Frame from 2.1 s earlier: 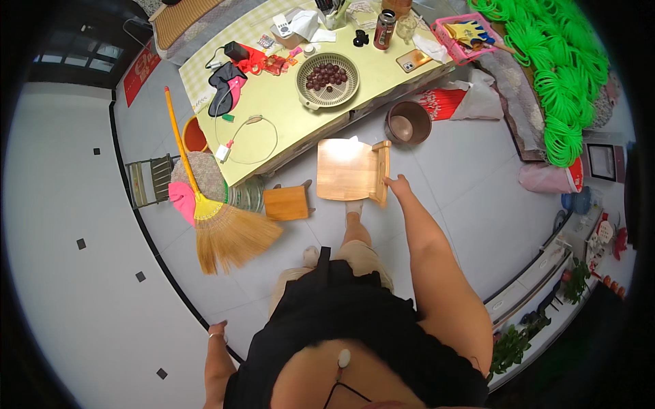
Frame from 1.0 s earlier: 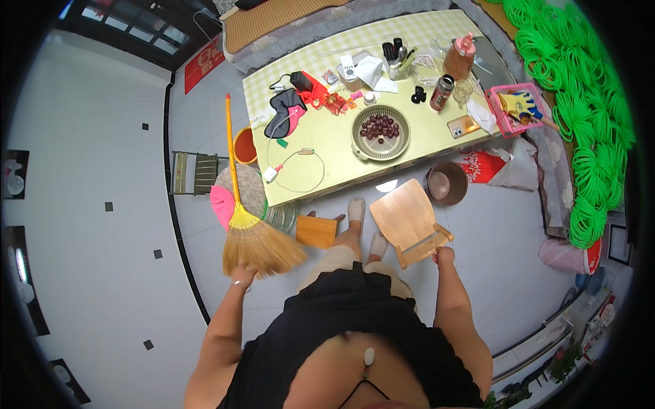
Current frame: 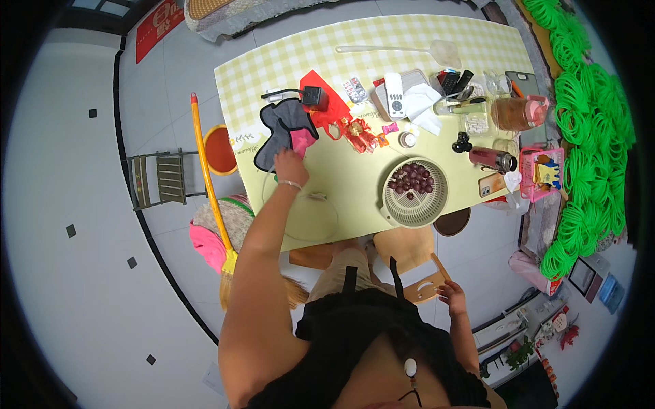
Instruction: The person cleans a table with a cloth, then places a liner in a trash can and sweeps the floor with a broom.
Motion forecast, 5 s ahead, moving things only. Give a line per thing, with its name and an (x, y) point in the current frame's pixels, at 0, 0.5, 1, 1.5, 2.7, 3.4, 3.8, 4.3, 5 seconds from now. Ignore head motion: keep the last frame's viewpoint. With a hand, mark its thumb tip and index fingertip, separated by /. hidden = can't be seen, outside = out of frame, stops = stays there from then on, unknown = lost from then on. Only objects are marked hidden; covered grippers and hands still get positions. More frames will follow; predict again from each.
pink and gray cloth: (287, 132) (282, 130) (337, 215) (472, 308) (449, 284) (429, 290) (398, 266) (368, 230) (356, 198)
left hand: (302, 170)/(298, 164) (303, 156)/(295, 146) (305, 221)/(308, 199) (430, 342)/(443, 277) (451, 326)/(462, 295) (427, 288)/(440, 284) (416, 307)/(413, 286) (338, 248)/(328, 228) (311, 200)/(311, 198)
right hand: (446, 286)/(445, 282) (442, 271)/(440, 267) (384, 229)/(382, 218) (493, 308)/(484, 287) (464, 280)/(451, 272) (430, 296)/(427, 285) (406, 257)/(398, 263) (369, 218)/(366, 216) (358, 203)/(365, 184)

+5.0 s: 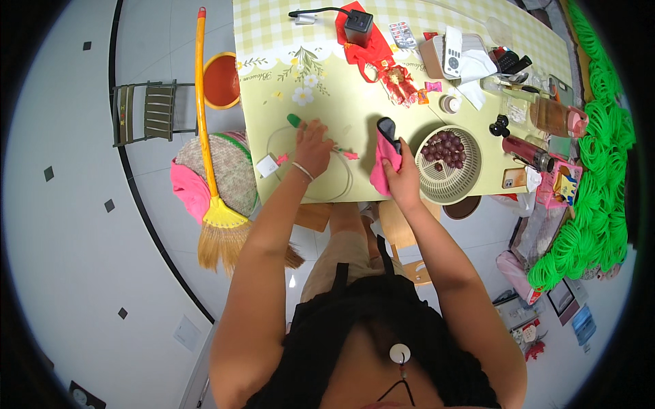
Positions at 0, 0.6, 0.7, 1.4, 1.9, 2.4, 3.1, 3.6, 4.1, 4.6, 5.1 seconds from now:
pink and gray cloth: (386, 155) (353, 127) (365, 156) (360, 161) (378, 194) (381, 188) (359, 176) (294, 80) (318, 177) (360, 118) (358, 107)
white charger with cable and pink protectors: (310, 164) (306, 170) (306, 169) (293, 186) (276, 195) (276, 200) (272, 179) (258, 212) (236, 215) (268, 151) (280, 129)
left hand: (325, 148)/(325, 145) (303, 151)/(305, 148) (301, 152)/(303, 150) (278, 161)/(275, 159) (259, 171)/(252, 170) (260, 174)/(253, 174) (251, 203)/(245, 200) (234, 246)/(224, 243) (223, 248)/(219, 244) (249, 193)/(248, 190) (262, 148)/(260, 148)
right hand: (386, 161)/(398, 141) (354, 148)/(340, 129) (367, 173)/(352, 154) (359, 173)/(348, 152) (379, 204)/(363, 190) (386, 202)/(369, 188) (350, 193)/(343, 170) (282, 98)/(275, 77) (312, 195)/(299, 180) (344, 127)/(354, 103) (343, 119)/(350, 94)

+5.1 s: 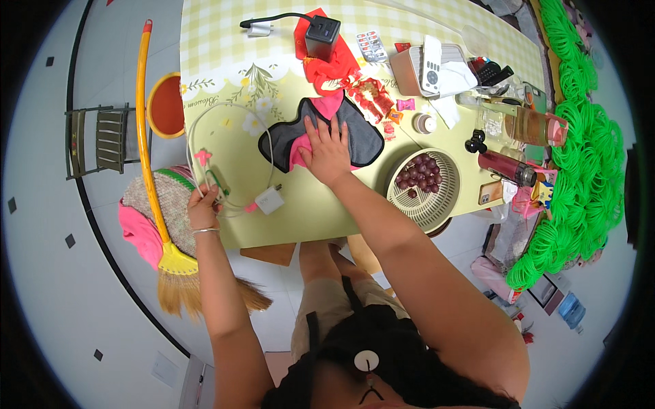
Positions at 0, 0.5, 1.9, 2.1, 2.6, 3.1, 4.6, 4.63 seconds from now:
pink and gray cloth: (321, 134) (338, 174) (330, 173) (336, 170) (340, 181) stops
white charger with cable and pink protectors: (234, 162) (264, 155) (266, 151) (266, 151) (266, 151) (266, 151) hidden hidden
left hand: (215, 186)/(212, 185) (236, 156)/(211, 138) (325, 250)/(316, 223) (319, 258)/(310, 226) (314, 261)/(309, 222) (299, 242)/(291, 223) (498, 286)/(497, 281) (503, 288)/(502, 284)
right hand: (304, 149)/(312, 120) (327, 191)/(330, 169) (322, 197)/(325, 174) (324, 191)/(329, 170) (356, 263)/(356, 251) (372, 363)/(372, 362) (419, 360)/(416, 359) (422, 359)/(419, 358)

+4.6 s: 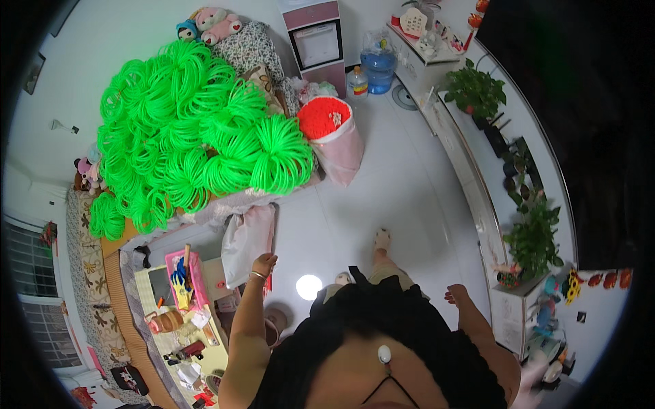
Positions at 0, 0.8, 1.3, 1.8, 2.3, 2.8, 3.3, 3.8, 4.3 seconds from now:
green plastic bag: (322, 90) (322, 90) (322, 90) (325, 87) (314, 62) (333, 103) (335, 102) (332, 100) (332, 98)
clear plastic bag: hidden (317, 98) (317, 98) (317, 98) (317, 98) (317, 98) (317, 98) (309, 102) (315, 114)
left hand: (275, 259)/(274, 259) (295, 234)/(296, 240) (346, 215)/(347, 219) (391, 178)/(394, 190) (333, 96)/(328, 105) (323, 119)/(313, 114) (323, 123)/(314, 117) (324, 119)/(314, 115) (327, 117)/(314, 115)
right hand: (447, 286)/(447, 287) (412, 138)/(412, 140) (367, 91)/(368, 92) (335, 93)/(333, 91) (327, 71)/(322, 75) (338, 87)/(338, 88) (325, 98)/(325, 99) (310, 94)/(305, 93) (309, 106)/(305, 106)

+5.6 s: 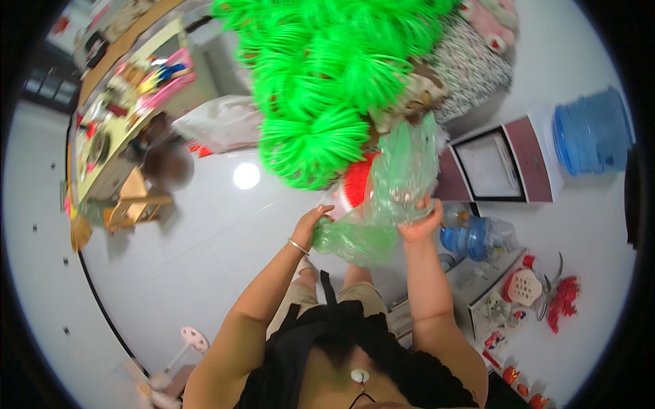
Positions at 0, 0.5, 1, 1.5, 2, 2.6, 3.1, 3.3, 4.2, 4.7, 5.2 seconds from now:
green plastic bag: (354, 240) (239, 266) (182, 231) (135, 208) (123, 183) (108, 179) (139, 180) (143, 176) (154, 177) (163, 177) (140, 166)
clear plastic bag: (402, 172) (187, 223) (154, 193) (106, 177) (104, 156) (110, 146) (136, 159) (135, 156) (154, 168) (153, 161) (145, 158)
left hand: (321, 208)/(334, 209) (200, 245)/(202, 232) (157, 228)/(159, 219) (119, 200)/(119, 204) (112, 170)/(116, 167) (99, 182)/(100, 181) (133, 181)/(134, 179) (136, 183)/(136, 182) (146, 182)/(146, 184) (157, 177)/(160, 179) (139, 169)/(138, 167)
right hand: (433, 196)/(424, 197) (241, 228)/(239, 224) (171, 181)/(174, 175) (118, 181)/(122, 184) (105, 163)/(107, 169) (128, 120)/(127, 119) (146, 145)/(149, 146) (141, 145)/(143, 147) (166, 160)/(172, 162) (157, 155)/(156, 156) (156, 160)/(158, 160)

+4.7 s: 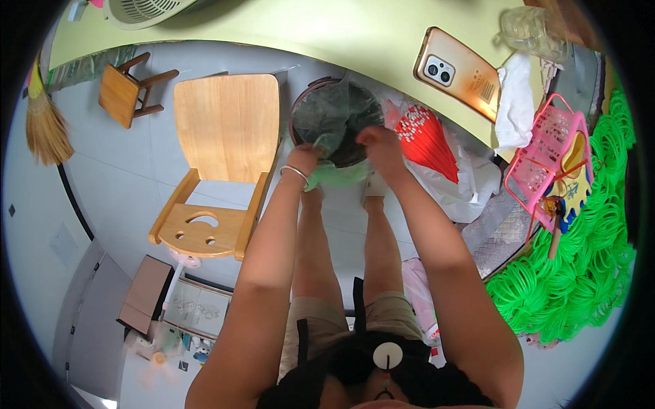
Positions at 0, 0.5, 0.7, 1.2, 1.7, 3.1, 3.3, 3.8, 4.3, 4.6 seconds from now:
green plastic bag: (338, 175) (332, 170) (306, 164) (298, 150) (319, 188) (354, 206) (348, 168) (337, 152) (323, 164) (311, 198)
clear plastic bag: (338, 118) (336, 113) (334, 110) (327, 110) (341, 119) (345, 123) (355, 115) (337, 102) (338, 121) (338, 129)
left hand: (319, 153)/(318, 153) (323, 169)/(320, 157) (356, 177)/(360, 154) (338, 154)/(334, 142) (303, 199)/(285, 180) (340, 181)/(340, 153) (322, 151)/(317, 129) (310, 132)/(302, 101) (296, 160)/(281, 135) (308, 201)/(310, 185)
right hand: (369, 141)/(364, 138) (348, 124)/(346, 120) (351, 111)/(345, 105) (334, 105)/(335, 102) (326, 162)/(324, 153) (331, 173)/(326, 169) (345, 152)/(340, 147) (354, 95)/(350, 78) (398, 98)/(383, 97) (415, 125)/(409, 123)

